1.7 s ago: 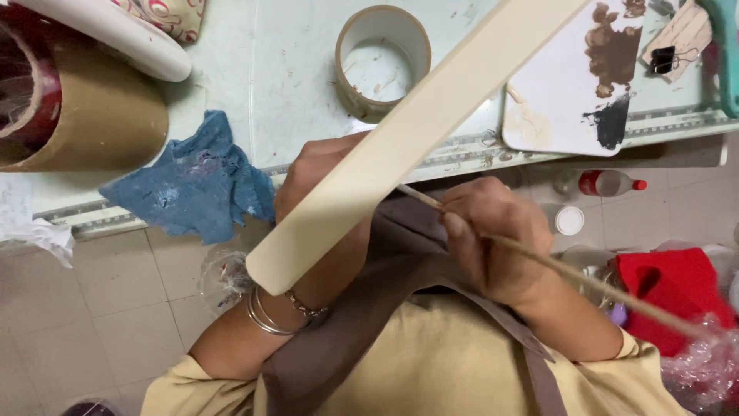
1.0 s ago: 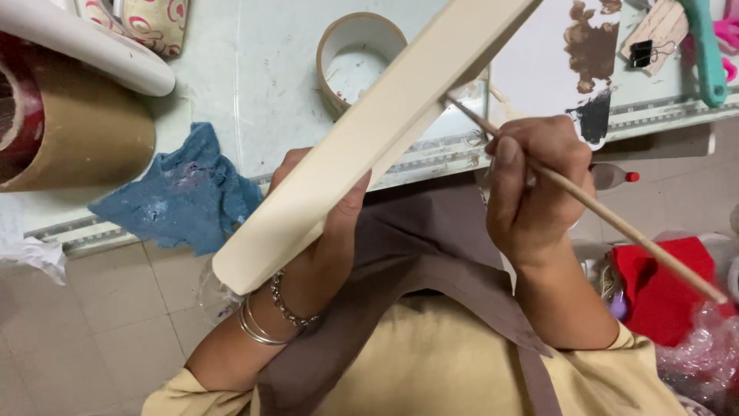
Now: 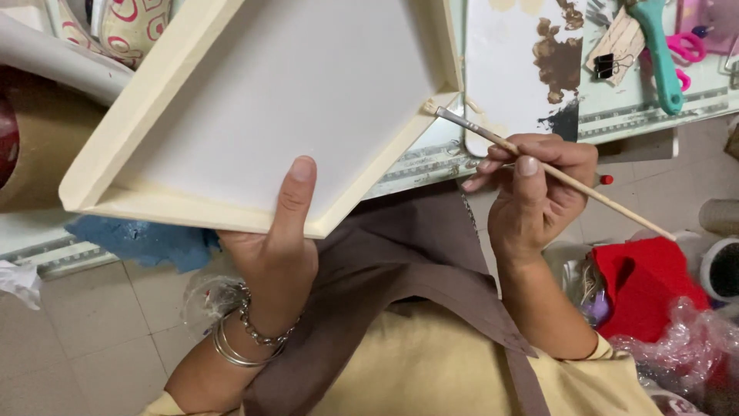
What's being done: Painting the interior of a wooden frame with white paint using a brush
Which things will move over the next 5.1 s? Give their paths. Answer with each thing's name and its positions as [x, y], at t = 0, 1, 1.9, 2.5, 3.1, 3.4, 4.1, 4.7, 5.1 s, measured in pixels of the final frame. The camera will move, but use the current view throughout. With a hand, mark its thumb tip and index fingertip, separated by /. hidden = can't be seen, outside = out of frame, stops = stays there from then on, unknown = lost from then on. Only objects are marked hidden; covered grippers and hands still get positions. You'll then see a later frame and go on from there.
square cream wooden frame: [306, 98] [304, 97] [313, 107] [336, 121] [347, 120] [353, 119] [363, 116] [379, 68] [387, 89]
long wooden paintbrush: [548, 171] [553, 154] [548, 154] [577, 197] [565, 204] [563, 208] [560, 198] [583, 179] [558, 189]
left hand: [306, 166]/[267, 137] [303, 171]/[249, 146] [308, 178]/[266, 158] [337, 188]/[305, 158] [341, 188]/[310, 151] [343, 186]/[314, 149] [348, 187]/[318, 147] [342, 146]/[325, 128] [352, 140]/[316, 144]
right hand: [532, 159]/[537, 154] [550, 143]/[547, 156] [551, 143]/[547, 157] [541, 173]/[538, 161] [517, 172]/[511, 164] [506, 174]/[499, 168] [494, 172]/[495, 171] [561, 169]/[559, 159] [495, 164]/[498, 162]

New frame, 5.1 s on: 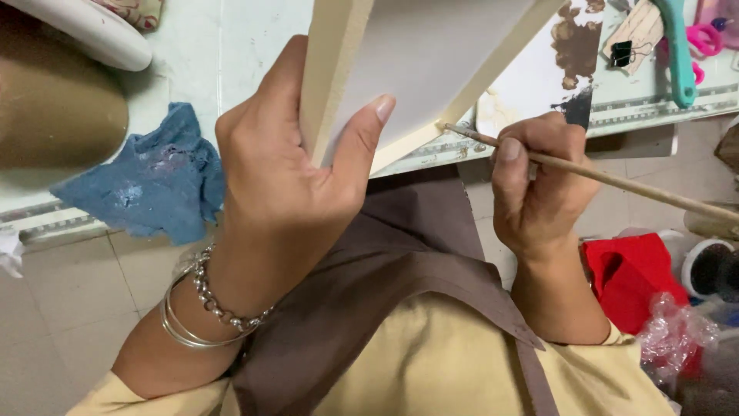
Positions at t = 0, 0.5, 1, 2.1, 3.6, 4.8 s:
square cream wooden frame: [421, 46] [439, 42] [442, 39] [449, 60] [401, 65] [430, 109]
long wooden paintbrush: [583, 171] [586, 166] [586, 174] [569, 218] [507, 162] hidden
left hand: [378, 103]/[338, 105] [387, 103]/[348, 111] [386, 106]/[350, 100] [394, 121]/[354, 89] [379, 127]/[357, 92] [293, 99]/[353, 88]
right hand: [517, 143]/[520, 141] [512, 134]/[517, 133] [524, 139]/[524, 138] [502, 181]/[486, 201] [436, 156]/[436, 163] [692, 175]/[665, 120]

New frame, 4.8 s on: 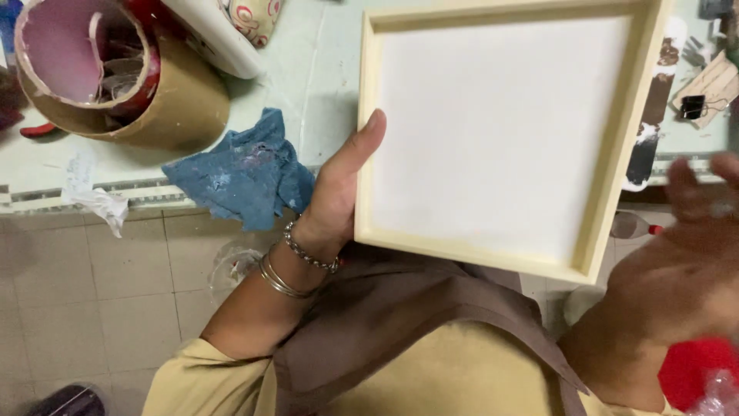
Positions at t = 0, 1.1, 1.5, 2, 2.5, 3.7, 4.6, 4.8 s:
square cream wooden frame: [499, 136] [427, 259] [463, 278] [458, 277] [460, 275] [459, 273] [461, 272] [464, 269]
long wooden paintbrush: hidden [735, 167] [681, 145] [577, 254] [557, 243] [545, 254] [566, 237] [578, 221]
left hand: [380, 115]/[427, 111] [378, 184]/[420, 206] [395, 196]/[423, 221] [395, 194]/[428, 226] [397, 192]/[431, 227] [395, 192]/[429, 225] [399, 187]/[437, 219] [396, 185]/[435, 219]
right hand: outside/[736, 172] [689, 149]/[669, 147] [657, 130]/[645, 130] [562, 242]/[550, 233] [541, 240]/[558, 236] [563, 276]/[551, 285] [574, 237]/[562, 237] [590, 215]/[574, 216]

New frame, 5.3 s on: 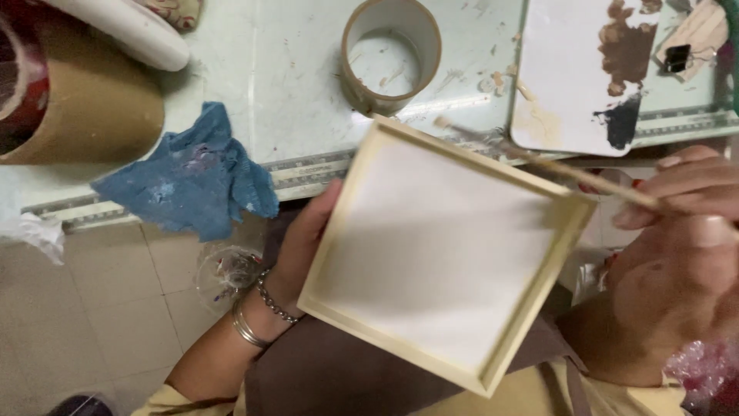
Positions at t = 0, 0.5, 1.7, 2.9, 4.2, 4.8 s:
square cream wooden frame: [439, 248] [390, 209] [397, 211] [404, 207] [384, 179] [378, 183]
long wooden paintbrush: [589, 181] [690, 129] [483, 277] [438, 281] [410, 349] [443, 314]
left hand: [339, 182]/[390, 207] [354, 159]/[415, 171] [276, 195]/[380, 190] [291, 182]/[378, 184] [271, 164]/[366, 155] [270, 159]/[364, 154]
right hand: [699, 221]/[659, 214] [734, 127]/[719, 126] [521, 297]/[510, 300] [438, 325]/[449, 305] [425, 377]/[433, 362] [464, 328]/[475, 346]

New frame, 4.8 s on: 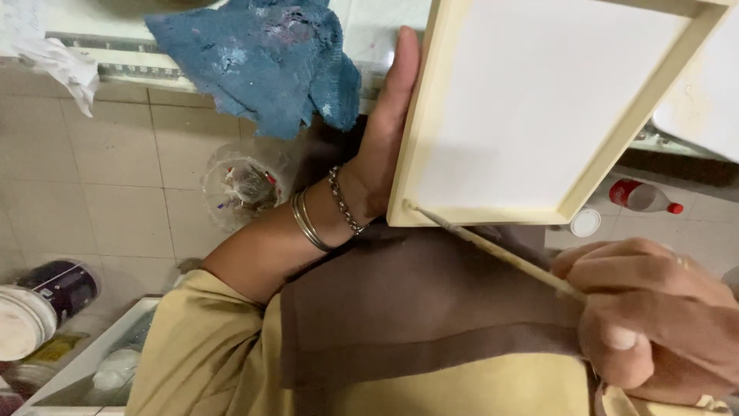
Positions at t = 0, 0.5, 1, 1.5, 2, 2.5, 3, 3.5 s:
square cream wooden frame: [531, 110] [541, 108] [545, 114] [548, 117] [552, 126] [542, 121] [545, 123] [502, 141]
long wooden paintbrush: [560, 284] [575, 224] [580, 230] [581, 213] [580, 234] [520, 306] [575, 273] outside
left hand: [402, 40]/[522, 67] [411, 34]/[530, 62] [421, 36]/[534, 68] [423, 40]/[538, 66] [432, 39]/[544, 73] [417, 38]/[525, 65] [423, 40]/[535, 62] [385, 84]/[469, 77]
right hand: [597, 306]/[591, 328] [619, 214]/[589, 235] [638, 223]/[610, 230] [676, 222]/[616, 238] [678, 247]/[636, 251] [527, 347]/[556, 369] [583, 317]/[643, 361] outside

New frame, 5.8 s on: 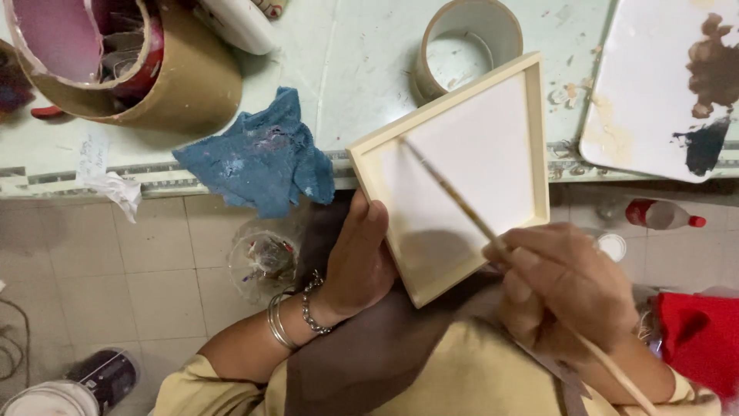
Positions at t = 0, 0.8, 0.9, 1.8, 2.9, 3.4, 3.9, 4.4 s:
square cream wooden frame: [456, 179] [447, 175] [447, 172] [448, 165] [444, 164] [438, 158] [436, 154] [422, 188]
long wooden paintbrush: [520, 263] [562, 247] [608, 206] [604, 197] [687, 220] [672, 204] [690, 212] hidden
left hand: [397, 231]/[382, 205] [358, 203]/[382, 181] [358, 201]/[377, 172] [360, 195]/[381, 166] [347, 185]/[367, 152] [339, 179]/[370, 148] [339, 173]/[368, 138] [321, 163]/[367, 140]
right hand: [516, 244]/[494, 256] [569, 245]/[558, 232] [613, 208]/[592, 197] [604, 187]/[577, 218] [690, 202]/[641, 217] [678, 192]/[637, 207] [698, 202]/[653, 222] outside

